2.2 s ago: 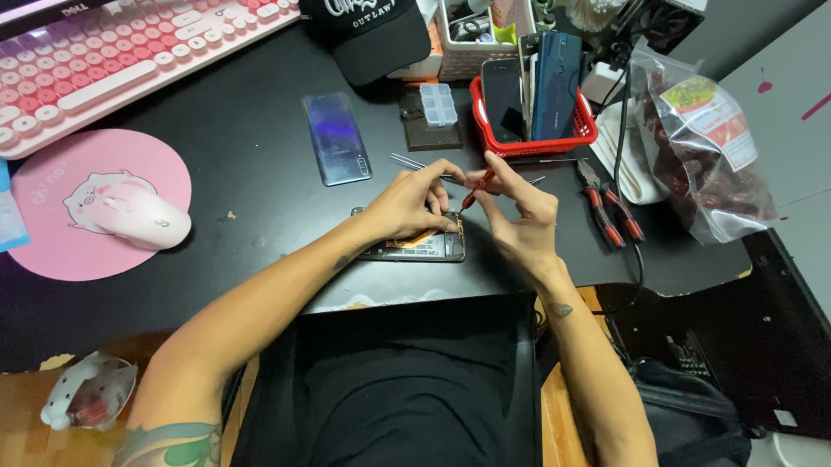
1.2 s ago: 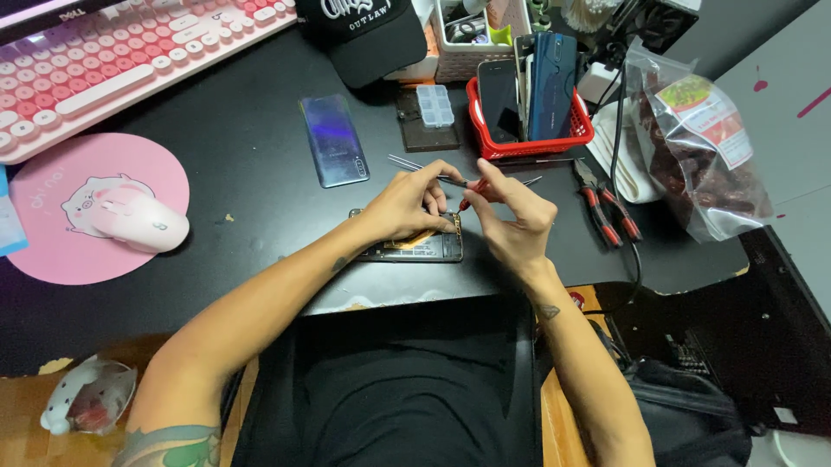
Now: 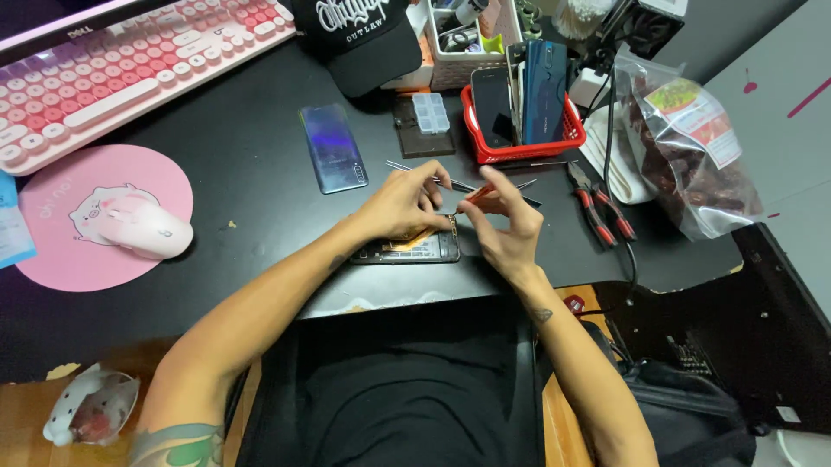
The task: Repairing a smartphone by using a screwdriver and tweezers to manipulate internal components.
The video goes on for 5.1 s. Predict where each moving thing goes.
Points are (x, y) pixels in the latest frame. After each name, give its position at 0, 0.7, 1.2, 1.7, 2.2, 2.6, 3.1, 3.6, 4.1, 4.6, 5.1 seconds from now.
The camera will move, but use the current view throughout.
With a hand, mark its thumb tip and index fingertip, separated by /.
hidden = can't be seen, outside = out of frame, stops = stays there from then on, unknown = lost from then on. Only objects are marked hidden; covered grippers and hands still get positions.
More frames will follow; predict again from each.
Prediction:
red precision screwdriver: (478, 195) (504, 184) (505, 186) (507, 186) (504, 186) (503, 187) (502, 187) (503, 187) (505, 186) (507, 189) (504, 196)
left hand: (449, 233)/(449, 189) (420, 153)/(434, 115) (423, 152)/(436, 120) (416, 159)/(430, 136) (408, 140)/(430, 125) (409, 152)/(427, 126) (410, 146)/(432, 128) (423, 127)/(441, 116) (425, 167)/(442, 168) (448, 218)/(449, 223) (454, 240)/(452, 236)
right hand: (465, 199)/(486, 165) (498, 185)/(533, 150) (498, 185)/(530, 151) (501, 184)/(531, 152) (501, 182)/(526, 153) (501, 183)/(524, 153) (500, 183)/(522, 154) (500, 185)/(523, 154) (503, 184)/(530, 151) (506, 185)/(533, 154) (503, 190)/(530, 156)

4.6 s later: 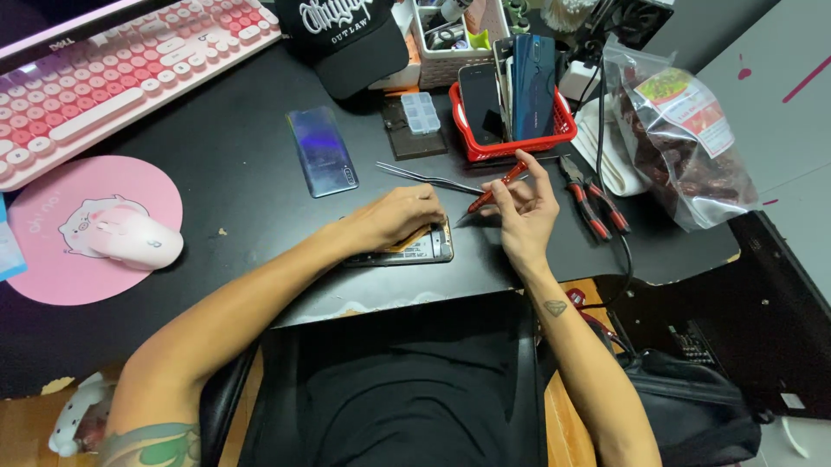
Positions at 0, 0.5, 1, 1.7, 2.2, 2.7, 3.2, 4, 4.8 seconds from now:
red precision screwdriver: (497, 185) (493, 193) (494, 198) (501, 191) (502, 188) (489, 200) (482, 201) (464, 202) (462, 205)
left hand: (438, 217)/(440, 222) (444, 239)/(443, 235) (447, 226)/(446, 224) (441, 218)/(441, 223) (446, 236)/(447, 228) (446, 239)/(449, 229) (446, 237)/(447, 229) (446, 248)/(439, 240) (444, 238)/(443, 234)
right hand: (496, 182)/(522, 149) (492, 188)/(518, 151) (495, 191)/(519, 159) (502, 184)/(530, 151) (502, 181)/(535, 149) (486, 197)/(516, 163) (481, 197)/(505, 165) (454, 221)/(471, 172) (460, 209)/(470, 171)

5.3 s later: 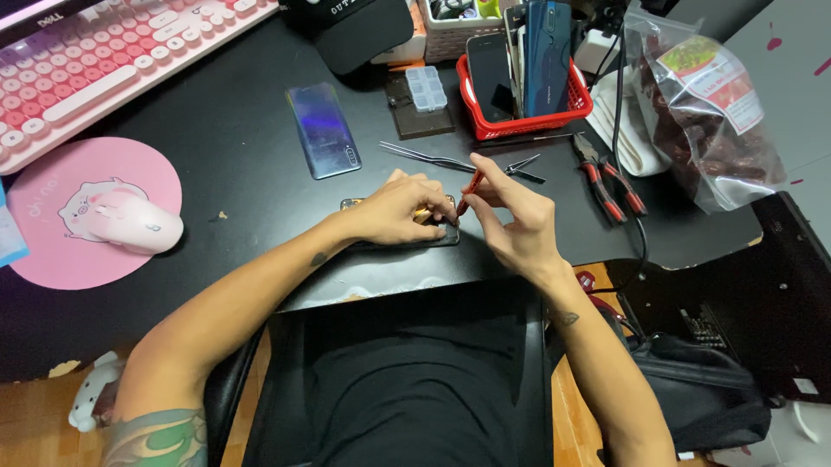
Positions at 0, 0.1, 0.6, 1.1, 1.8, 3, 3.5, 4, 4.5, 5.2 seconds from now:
red precision screwdriver: (470, 189) (469, 190) (468, 193) (462, 199) (479, 187) (503, 171) (488, 177) (496, 172) (503, 170) (507, 166)
left hand: (443, 238)/(454, 225) (444, 239)/(455, 224) (445, 244)/(453, 226) (445, 242)/(448, 225) (445, 242)/(449, 198) (458, 220)/(470, 210) (444, 211)/(453, 206) (444, 212)/(448, 207) (448, 212)/(451, 208) (449, 204)/(444, 197)
right hand: (467, 194)/(472, 156) (466, 195)/(470, 157) (466, 198)/(465, 167) (463, 202)/(456, 175) (477, 190)/(485, 153) (502, 172)/(522, 130) (487, 180)/(505, 137) (498, 174)/(518, 137) (503, 170)/(525, 137) (507, 167)/(534, 130)

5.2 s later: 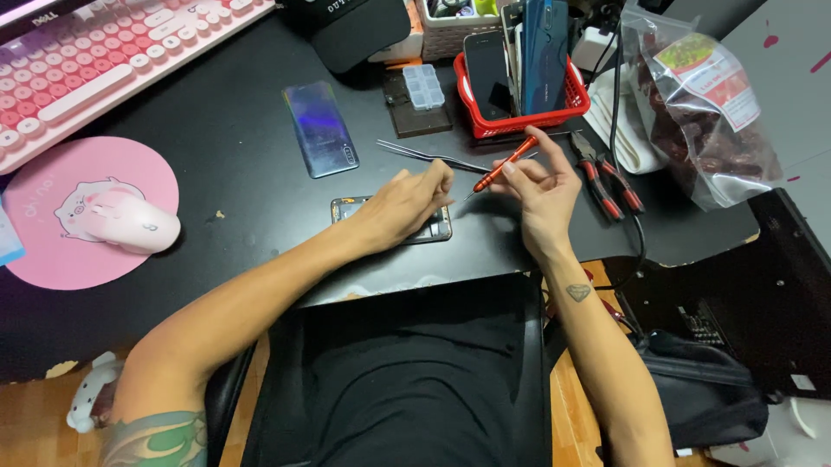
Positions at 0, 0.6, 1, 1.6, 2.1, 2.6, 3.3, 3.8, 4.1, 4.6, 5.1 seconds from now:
red precision screwdriver: (505, 163) (485, 183) (482, 184) (477, 187) (469, 193) (528, 154) (534, 150) (558, 143) (569, 140) stops
left hand: (447, 202)/(442, 194) (446, 217)/(446, 175) (451, 226)/(455, 177) (448, 225)/(453, 182) (453, 221)/(452, 196) (437, 189)/(437, 175) (456, 196)/(470, 182) (478, 217)/(490, 204) (478, 219)/(496, 211) (480, 222)/(506, 217) (479, 220)/(501, 224)
right hand: (505, 165)/(531, 128) (483, 186)/(508, 144) (482, 186)/(503, 148) (475, 189)/(491, 157) (469, 195)/(473, 170) (530, 154)/(561, 114) (534, 150)/(568, 111) (566, 139)/(607, 100) (574, 136)/(616, 99) stops

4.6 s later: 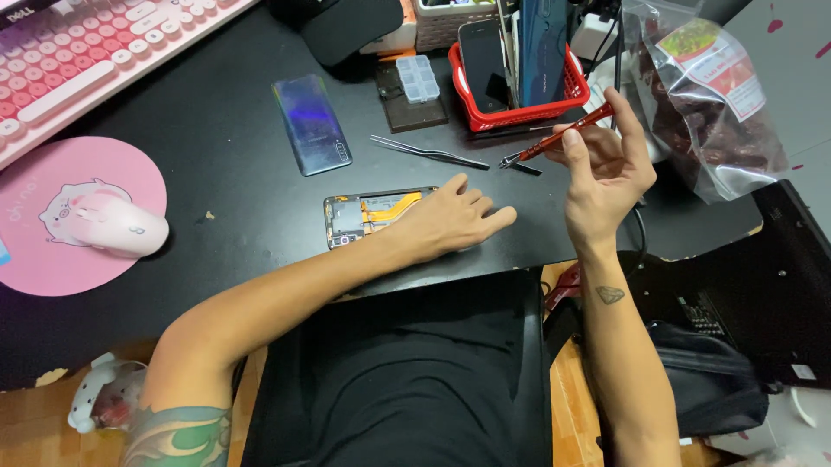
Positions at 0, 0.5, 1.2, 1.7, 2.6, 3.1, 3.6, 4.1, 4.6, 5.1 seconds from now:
red precision screwdriver: (564, 134) (564, 132) (502, 162) (480, 178) (472, 184) (464, 185) stops
left hand: (477, 219)/(503, 214) (475, 217)/(498, 221) (431, 209)/(430, 197) (444, 216)/(445, 203) (448, 212)/(448, 202) (451, 204)/(449, 200) (448, 217)/(448, 195) stops
right hand: (570, 129)/(614, 89) (571, 128)/(611, 90) (505, 161)/(531, 118) (482, 176)/(500, 136) (476, 184)/(485, 151) (464, 187)/(465, 163) (461, 182)/(462, 154) (462, 179)/(465, 149) (461, 182)/(462, 153) (458, 187)/(457, 162)

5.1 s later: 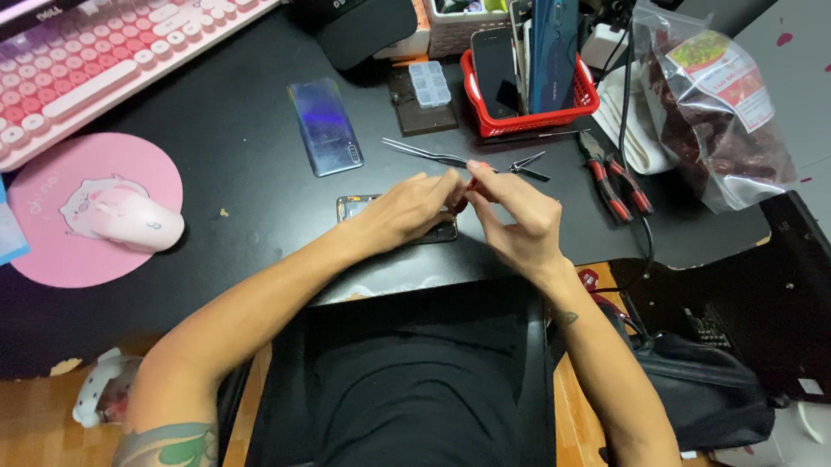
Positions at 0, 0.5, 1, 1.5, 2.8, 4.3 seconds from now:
left hand: (455, 221)/(454, 201) (452, 252)/(450, 198) (446, 250)/(445, 189) (451, 250)/(443, 188) (444, 238)/(430, 209) (444, 236)/(443, 203)
right hand: (469, 190)/(468, 165) (456, 201)/(455, 178) (458, 213)/(459, 159) (454, 209)/(466, 159) (451, 206)/(469, 156) (455, 202)/(455, 163)

